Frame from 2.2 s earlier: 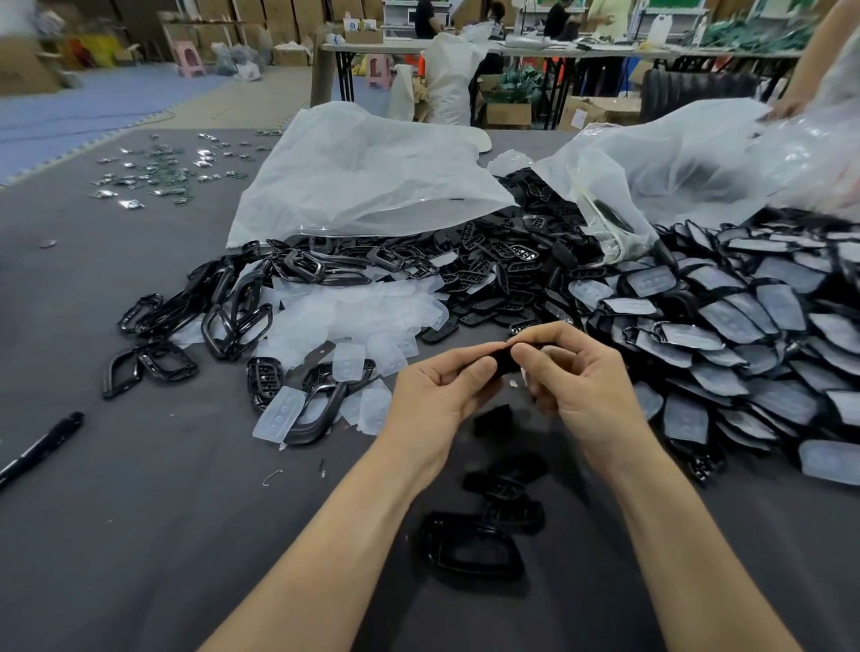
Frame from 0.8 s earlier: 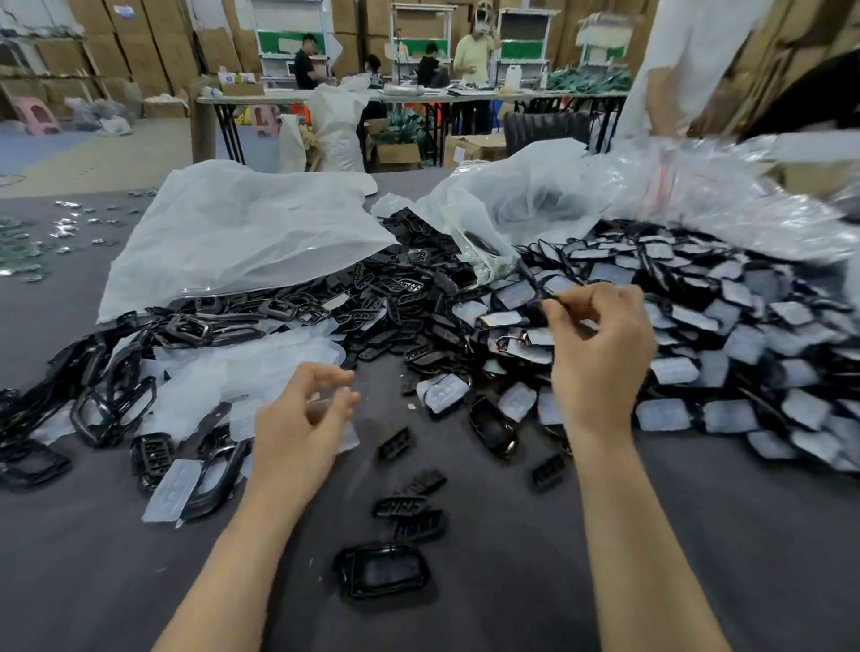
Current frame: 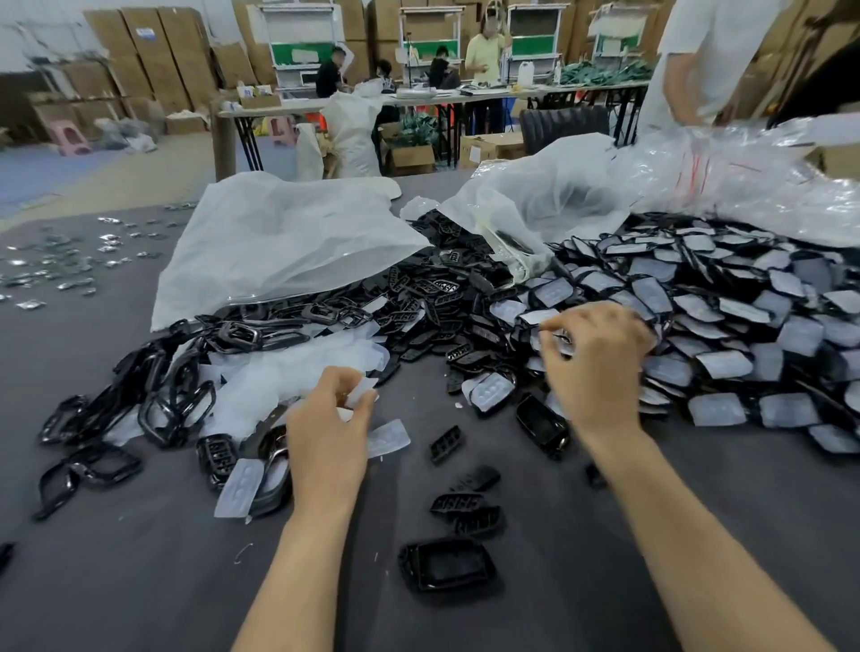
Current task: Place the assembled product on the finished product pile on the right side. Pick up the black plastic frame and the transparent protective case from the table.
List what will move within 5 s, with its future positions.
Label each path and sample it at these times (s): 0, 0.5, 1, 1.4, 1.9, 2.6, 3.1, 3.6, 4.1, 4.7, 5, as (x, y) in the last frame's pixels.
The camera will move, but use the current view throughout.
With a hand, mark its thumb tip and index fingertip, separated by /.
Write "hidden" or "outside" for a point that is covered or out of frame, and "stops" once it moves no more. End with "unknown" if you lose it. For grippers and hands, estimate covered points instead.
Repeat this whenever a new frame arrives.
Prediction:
black plastic frame: (273, 481) (273, 481) (325, 501) (366, 516) (369, 523) (429, 426) (391, 397) (402, 400) (410, 401) stops
black button insert: (446, 444) (446, 444) (446, 444) (446, 444) (446, 444) (457, 420) (447, 388) (438, 382) (433, 381) (428, 376) (427, 384)
transparent protective case: (360, 391) (413, 405) (477, 371) (486, 391) hidden hidden hidden hidden hidden hidden hidden
left hand: (372, 389)/(367, 386) (433, 410)/(416, 414) (296, 477)/(320, 427) (356, 482)/(361, 439) (374, 489)/(367, 491) (460, 421)/(454, 407) (373, 389)/(382, 398) (384, 388)/(395, 407) (395, 395)/(403, 399) stops
right hand: (546, 334)/(547, 329) (430, 395)/(432, 395) (491, 362)/(480, 365) (502, 376)/(488, 386) (430, 444)/(446, 432) (442, 431)/(423, 414) (445, 392)/(445, 389) (447, 379)/(448, 373) (453, 387)/(452, 377) (450, 381)/(458, 375) (445, 390)/(462, 381)

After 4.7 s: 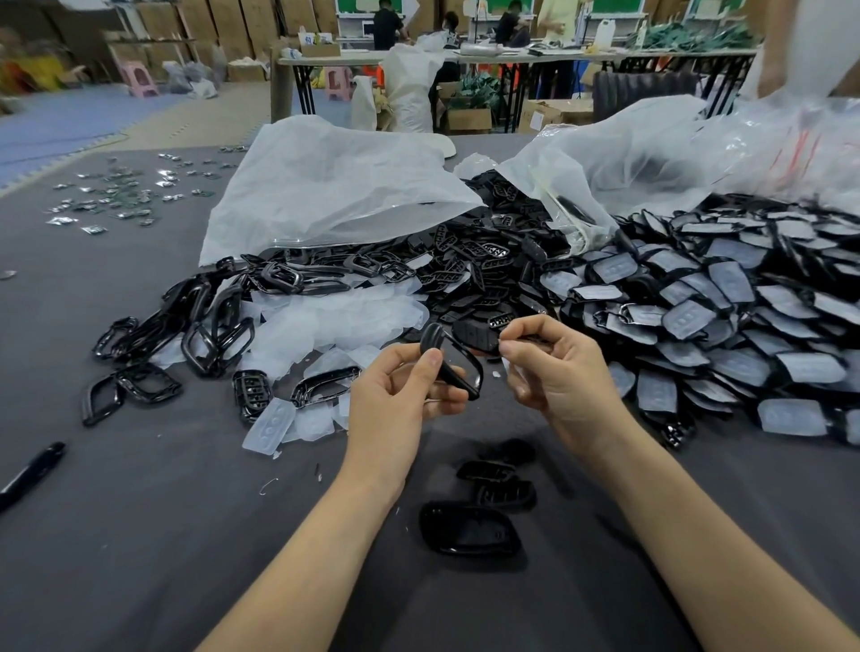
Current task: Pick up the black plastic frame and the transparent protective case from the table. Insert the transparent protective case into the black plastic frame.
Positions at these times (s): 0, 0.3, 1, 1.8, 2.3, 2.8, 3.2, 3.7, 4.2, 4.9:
black plastic frame: (453, 362) (453, 364) (455, 372) (449, 361) (463, 363) (456, 383) (456, 381) (454, 379) (455, 376) (457, 386)
black button insert: (476, 336) (473, 346) (477, 357) (451, 362) (454, 369) (449, 388) (447, 383) (448, 380) (446, 378) (446, 386)
transparent protective case: hidden hidden (540, 396) (513, 398) (519, 357) (512, 364) (495, 359) (505, 374) (503, 376) (475, 352)
left hand: (435, 352)/(444, 359) (438, 353)/(447, 360) (440, 353)/(442, 370) (430, 348)/(440, 363) (429, 338)/(477, 363) (461, 385)/(473, 363) (462, 382)/(477, 359) (461, 379)/(471, 356) (461, 379)/(470, 353) (466, 381)/(479, 357)
right hand: (495, 348)/(505, 342) (488, 357)/(508, 349) (489, 365)/(501, 359) (476, 375)/(465, 365) (484, 368)/(478, 358) (518, 362)/(498, 337) (497, 358)/(497, 337) (490, 346)/(489, 345) (505, 354)/(506, 343) (498, 355)/(491, 351)

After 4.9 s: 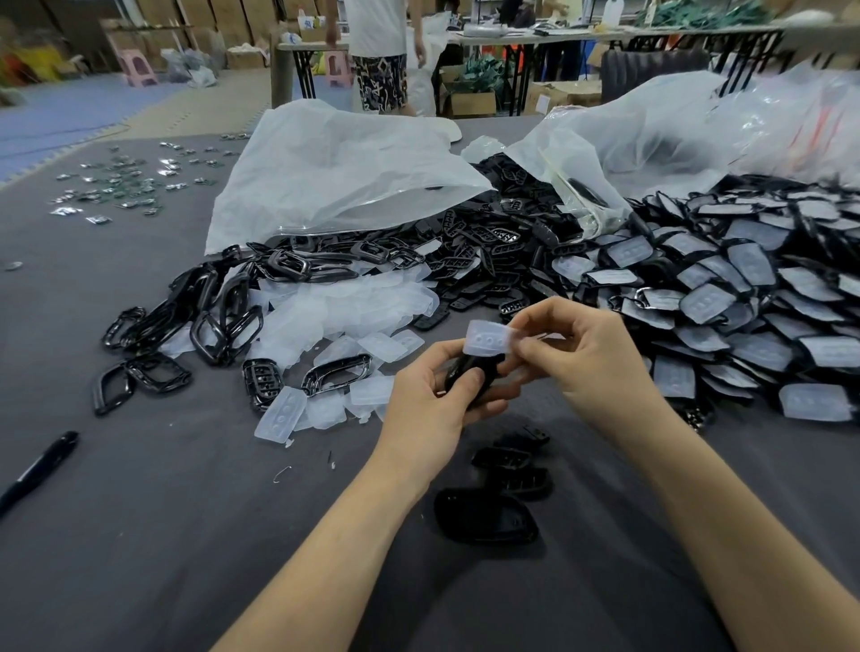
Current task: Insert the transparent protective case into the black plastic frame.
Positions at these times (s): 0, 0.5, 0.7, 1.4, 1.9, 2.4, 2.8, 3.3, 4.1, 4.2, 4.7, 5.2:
black plastic frame: (472, 374) (479, 372) (483, 378) (500, 388) (507, 385) (501, 389) (503, 393) (490, 396) (521, 385) (518, 380) (499, 359) (513, 355)
black button insert: (473, 371) (479, 372) (483, 378) (502, 388) (507, 385) (501, 389) (503, 393) (490, 396) (521, 385) (518, 380) (500, 358) (513, 352)
transparent protective case: (489, 339) (480, 368) (483, 376) (507, 385) (511, 381) (502, 388) (506, 393) (491, 396) (521, 381) (518, 376) hidden hidden
left hand: (481, 369)/(493, 343) (496, 362)/(499, 346) (504, 366)/(509, 348) (522, 387)/(531, 360) (510, 395)/(519, 360) (491, 370)/(504, 366) (491, 374)/(501, 359) (481, 363)/(478, 373) (516, 392)/(538, 355) (512, 384)/(535, 354) (481, 367)/(501, 352) (485, 366)/(488, 327)
right hand: (512, 342)/(507, 337) (499, 358)/(501, 349) (497, 356)/(496, 355) (518, 377)/(519, 358) (517, 373)/(513, 366) (511, 373)/(511, 363) (502, 367)/(502, 373) (487, 357)/(491, 371) (525, 364)/(527, 359) (515, 346)/(520, 359) (522, 342)/(520, 348) (538, 330)/(554, 332)

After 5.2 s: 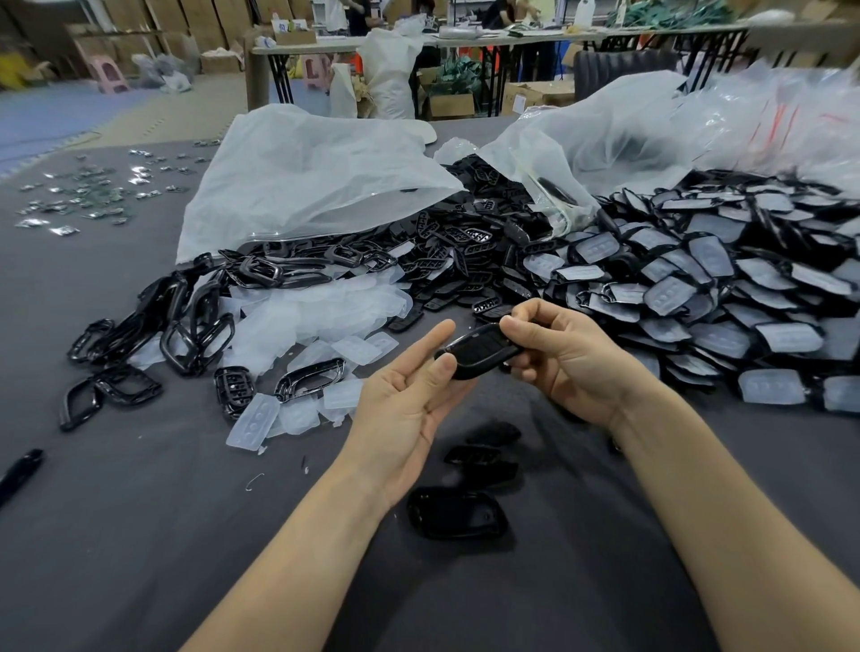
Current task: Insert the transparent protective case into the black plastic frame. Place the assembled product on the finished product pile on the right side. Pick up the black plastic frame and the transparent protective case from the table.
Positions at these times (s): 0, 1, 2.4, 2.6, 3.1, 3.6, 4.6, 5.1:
black plastic frame: (480, 351) (692, 190) hidden hidden hidden hidden hidden hidden
black button insert: (480, 348) (692, 190) hidden hidden hidden hidden hidden hidden
black plastic frame: (309, 379) (309, 379) hidden hidden (404, 366) (418, 371) (436, 361) (438, 362)
black button insert: hidden hidden hidden (445, 349) (471, 340) (466, 332) (458, 330) (460, 327)
left hand: (451, 363)/(455, 324) (408, 363)/(401, 325) (333, 365)/(329, 311) (326, 376)/(322, 323) (403, 342)/(403, 303) (399, 346)/(420, 314) (430, 352)/(414, 308) (430, 356)/(409, 307)
right hand: (502, 326)/(519, 327) (706, 190)/(692, 182) (409, 339)/(419, 329) (440, 349)/(435, 337) (475, 333)/(479, 327) (467, 335)/(465, 324) (467, 337)/(478, 330) (469, 334)/(481, 328)

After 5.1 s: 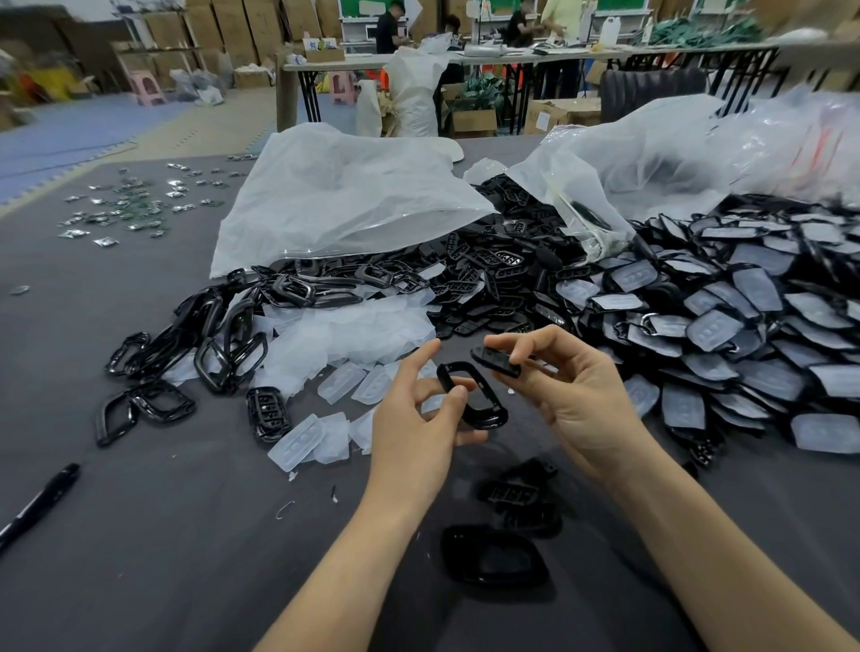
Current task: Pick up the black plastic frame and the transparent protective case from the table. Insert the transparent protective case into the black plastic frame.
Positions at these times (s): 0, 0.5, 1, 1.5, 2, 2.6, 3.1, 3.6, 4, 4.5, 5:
black plastic frame: (472, 395) (470, 390) (472, 392) (472, 393) (483, 391) (497, 394) (493, 396) (498, 397) (506, 424) stops
black button insert: (496, 362) (506, 354) (499, 362) (507, 376) (492, 397) (499, 393) (493, 394) (498, 397) (506, 424) stops
left hand: (461, 387)/(441, 335) (460, 390)/(437, 334) (462, 390)/(446, 338) (462, 388)/(458, 358) (479, 397)/(492, 376) (490, 404)/(502, 376) (499, 404)/(502, 381) (451, 374)/(463, 367) (398, 389)/(409, 375) (445, 396)/(445, 402) (470, 381)/(480, 371)
right hand: (506, 370)/(517, 363) (512, 363)/(519, 345) (510, 367)/(515, 355) (503, 367)/(513, 353) (494, 380)/(492, 372) (496, 369)/(499, 370) (494, 371)/(502, 366) (488, 380)/(492, 376) (491, 399)/(492, 388) (501, 385)/(487, 377) (476, 379)/(472, 355)

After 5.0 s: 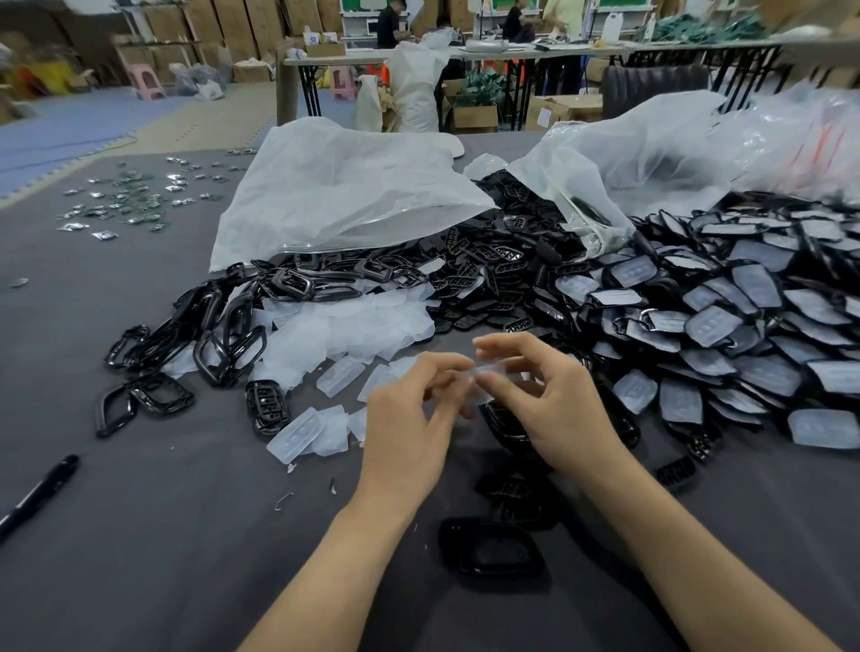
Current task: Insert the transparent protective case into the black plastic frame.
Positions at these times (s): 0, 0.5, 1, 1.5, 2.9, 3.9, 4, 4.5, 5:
black plastic frame: (507, 428) (507, 428) (507, 428) (489, 407) (486, 392) (487, 396) (483, 391) (487, 391) (493, 399)
black button insert: (507, 428) (507, 428) (507, 428) (492, 403) (486, 391) (487, 394) (483, 390) (487, 388) (493, 398)
transparent protective case: (478, 383) (495, 383) (540, 393) (525, 419) (485, 386) (490, 393) (487, 391) (498, 378) (500, 395)
left hand: (468, 375)/(479, 365) (474, 372)/(479, 349) (480, 401)/(461, 367) (495, 407)/(479, 383) (494, 382)/(495, 367) (493, 391)/(495, 364) (493, 384)/(493, 362) (482, 390)/(494, 361) (491, 399)/(505, 368)
right hand: (474, 374)/(470, 349) (481, 369)/(463, 367) (541, 386)/(537, 380) (516, 407)/(510, 408) (491, 371)/(487, 366) (495, 370)/(488, 366) (496, 367)/(492, 361) (514, 356)/(509, 356) (504, 374)/(500, 371)

